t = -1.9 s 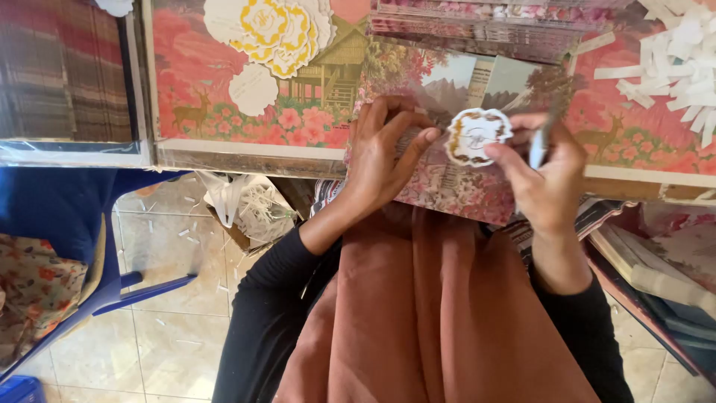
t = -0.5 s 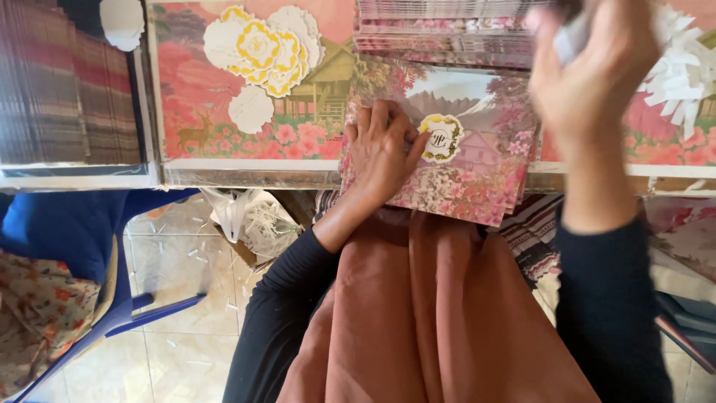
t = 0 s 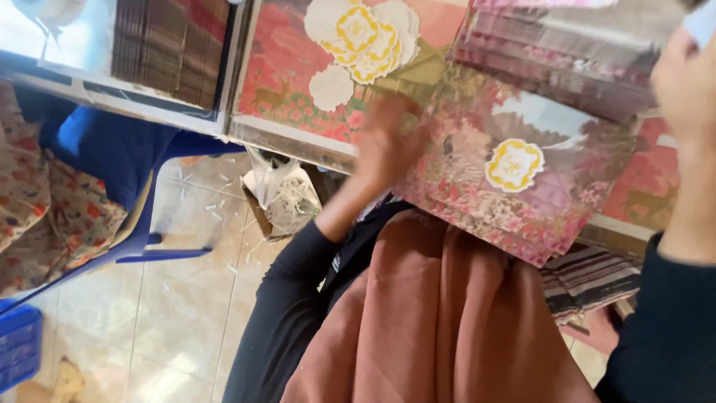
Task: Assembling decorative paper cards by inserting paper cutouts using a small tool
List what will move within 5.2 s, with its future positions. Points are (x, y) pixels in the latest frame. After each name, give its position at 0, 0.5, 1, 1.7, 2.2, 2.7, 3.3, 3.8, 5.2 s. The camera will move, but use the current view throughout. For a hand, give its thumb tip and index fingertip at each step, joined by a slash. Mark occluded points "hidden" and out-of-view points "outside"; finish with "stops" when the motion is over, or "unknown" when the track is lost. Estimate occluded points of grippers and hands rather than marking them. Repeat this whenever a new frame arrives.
small knife with pale blue handle: (700, 20) (516, 222) (520, 195) (526, 204) (666, 220) (589, 174) (554, 172) (550, 168) hidden
white and gold monogram cutout: (331, 87) (334, 91) (527, 169) (536, 181) (531, 179) (541, 155) (505, 163) stops
pink landscape folded card: hidden (504, 157) (523, 154) (523, 154) (523, 154) (505, 164) (508, 161) (508, 159) (509, 166)
left hand: (425, 124)/(416, 115) (345, 111)/(317, 84) (503, 182)/(520, 144) (505, 199)/(526, 169) (509, 194)/(527, 154) (492, 152)/(498, 134) (496, 145)/(481, 146) (488, 141)/(480, 142) (444, 108)/(434, 102)
right hand: (697, 30)/(696, 39) (483, 239)/(526, 205) (515, 207)/(534, 167) (523, 222)/(533, 173) (661, 191)/outside (555, 163)/(557, 177) (519, 162)/(531, 157) (515, 155)/(531, 155) unknown

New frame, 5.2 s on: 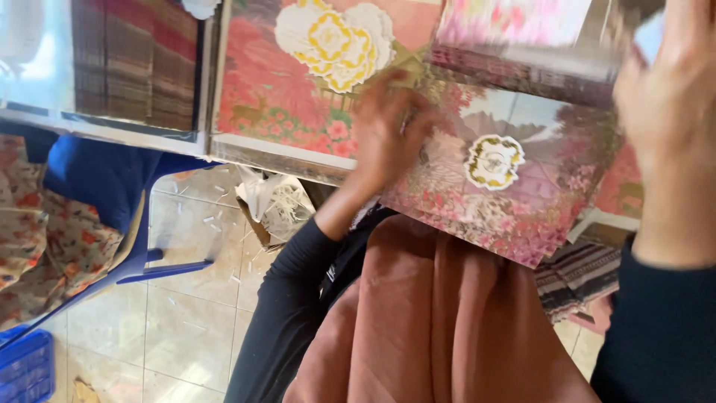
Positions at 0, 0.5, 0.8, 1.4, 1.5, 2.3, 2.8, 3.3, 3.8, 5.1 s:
small knife with pale blue handle: hidden (507, 228) (526, 243) (510, 184) (514, 185) (660, 176) (580, 198) (542, 173) (522, 163) (615, 86)
white and gold monogram cutout: hidden hidden hidden (516, 162) (522, 165) (526, 163) (515, 176) (495, 164) stops
pink landscape folded card: hidden hidden hidden (611, 5) (611, 5) hidden hidden hidden hidden (578, 10)
white backing paper strip: hidden hidden hidden hidden hidden hidden (443, 166) (448, 172) (454, 176) hidden
left hand: (428, 111)/(417, 105) (347, 60)/(329, 31) (317, 35)/(323, 33) (493, 172)/(486, 169) (500, 183)/(491, 181) (511, 178)/(515, 167) (482, 157)/(484, 139) (478, 161)/(461, 159) (477, 161)/(456, 160) (314, 38)/outside

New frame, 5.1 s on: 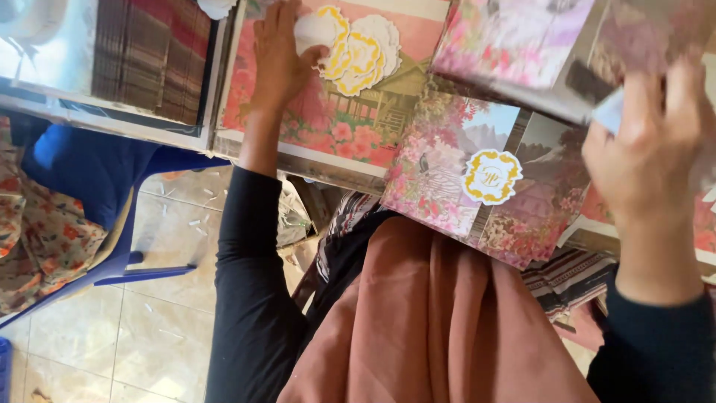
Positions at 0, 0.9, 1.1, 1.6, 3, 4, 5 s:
small knife with pale blue handle: (606, 109) (542, 243) (543, 244) (562, 247) (678, 162) (359, 178) (532, 162)
white and gold monogram cutout: hidden (289, 95) (288, 110) (283, 97) (538, 158) (347, 208) (489, 152)
white and gold monogram cutout: hidden (311, 74) (319, 87) (355, 131) stops
pink landscape folded card: (576, 39) (499, 176) (498, 177) (504, 174) (504, 174) (504, 174) (487, 156)
left hand: (325, 49)/(304, 11) (285, 93)/(282, 77) (289, 104)/(290, 93) (291, 90)/(283, 76) (509, 179)/(515, 185) (320, 219)/(289, 196) (472, 150)/(453, 153)
right hand: (638, 94)/(639, 85) (508, 242)/(537, 212) (509, 243)/(540, 210) (527, 241)/(557, 203) (658, 180)/(715, 153) (353, 203)/(351, 171) (494, 155)/(503, 156)

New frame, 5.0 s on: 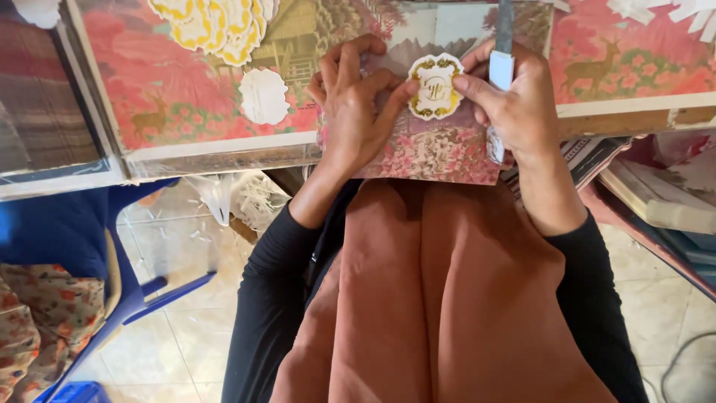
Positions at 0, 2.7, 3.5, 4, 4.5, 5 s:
small knife with pale blue handle: (500, 69) hidden (501, 142) (497, 156) (462, 139) (455, 122)
white and gold monogram cutout: (435, 86) (403, 138) hidden hidden hidden hidden
white and gold monogram cutout: (263, 96) (198, 107) (334, 98) (451, 90) (436, 115) (441, 91)
pink landscape folded card: (436, 90) (396, 157) hidden hidden hidden hidden
pink landscape folded card: hidden hidden (471, 38) (438, 72) stops
left hand: (419, 84)/(401, 94) (224, 103)/(204, 88) outside (453, 101)/(450, 79) (453, 120)/(448, 117) (446, 115)/(442, 112)

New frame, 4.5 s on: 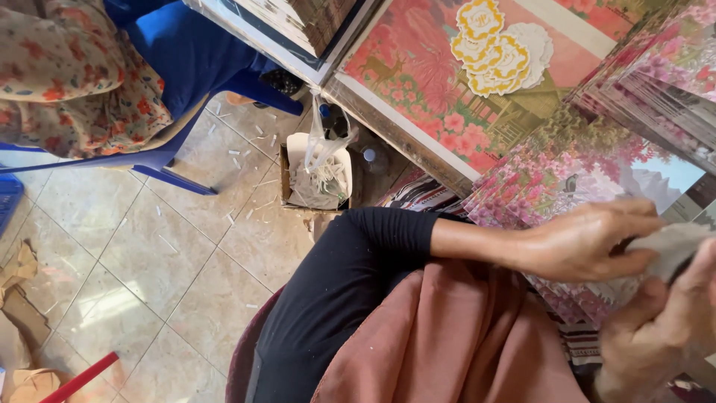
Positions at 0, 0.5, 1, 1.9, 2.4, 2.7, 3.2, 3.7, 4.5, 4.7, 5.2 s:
small knife with pale blue handle: (677, 278) (664, 263) (644, 292) (655, 260) (638, 247) (637, 265) (635, 303) (601, 316) (664, 322) (657, 301) (692, 236)
white and gold monogram cutout: (669, 249) (680, 238) (679, 247) (619, 232) (609, 231) (608, 232) hidden hidden hidden hidden hidden
white and gold monogram cutout: hidden hidden hidden hidden hidden hidden hidden hidden (427, 37) (526, 69) (678, 208)
white and gold monogram cutout: hidden hidden hidden hidden hidden hidden hidden hidden hidden (539, 117) (697, 225)
pink landscape folded card: (615, 213) (615, 213) (615, 213) (617, 233) (611, 232) (603, 235) hidden hidden hidden hidden hidden
pink landscape folded card: hidden hidden hidden hidden hidden hidden (663, 220) (615, 235) (633, 234) stops
bunch of white and gold cutouts: (490, 52) (490, 52) (490, 52) (490, 52) (490, 52) (490, 52) (487, 54) (472, 87) (473, 97) stops
left hand: (649, 260)/(638, 255) (644, 254)/(639, 249) (661, 252)/(657, 246) (605, 227)/(582, 219) (597, 228)/(573, 210) (594, 226)/(577, 207) (478, 48)/(477, 8) (445, 72)/(491, 54) (422, 18)/(424, 32) (505, 59)/(507, 49) (629, 213)/(633, 216)
right hand: (648, 278)/(712, 244) (664, 277)/(691, 242) (633, 252)/(676, 250) (624, 240)/(646, 244) (617, 234)/(648, 247) unknown

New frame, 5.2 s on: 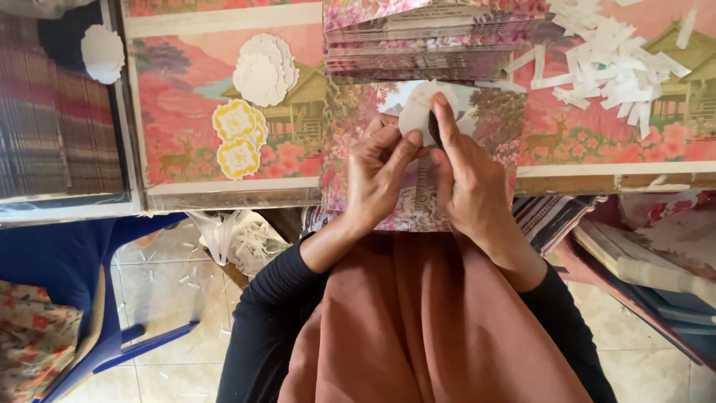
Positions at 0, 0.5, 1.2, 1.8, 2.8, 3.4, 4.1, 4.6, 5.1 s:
small knife with pale blue handle: (436, 134) (502, 120) (430, 100) (443, 146) (511, 126) (463, 145) (471, 166) (478, 184) (462, 209)
white and gold monogram cutout: (425, 112) (408, 95) (426, 69) (388, 99) (458, 126) (421, 150) (419, 149) hidden hidden
white and gold monogram cutout: (456, 107) (429, 130) (429, 130) (429, 130) (429, 130) (429, 130) (429, 130) (300, 127) (296, 124)
pink landscape folded card: (436, 11) (436, 11) (436, 11) (436, 11) hidden hidden hidden (446, 108) (429, 143)
left hand: (412, 135)/(421, 131) (392, 121)/(399, 145) (381, 128)/(391, 102) (429, 156)/(429, 171) (312, 119)/(294, 78) (408, 143)/(391, 148) (407, 146)/(388, 142) (320, 150)/(284, 120) (310, 136)/(301, 129)
right hand: (436, 146)/(439, 95) (485, 126)/(525, 67) (434, 114)/(435, 69) (449, 144)/(427, 83) (480, 122)/(486, 129) (430, 147)/(447, 137) unknown

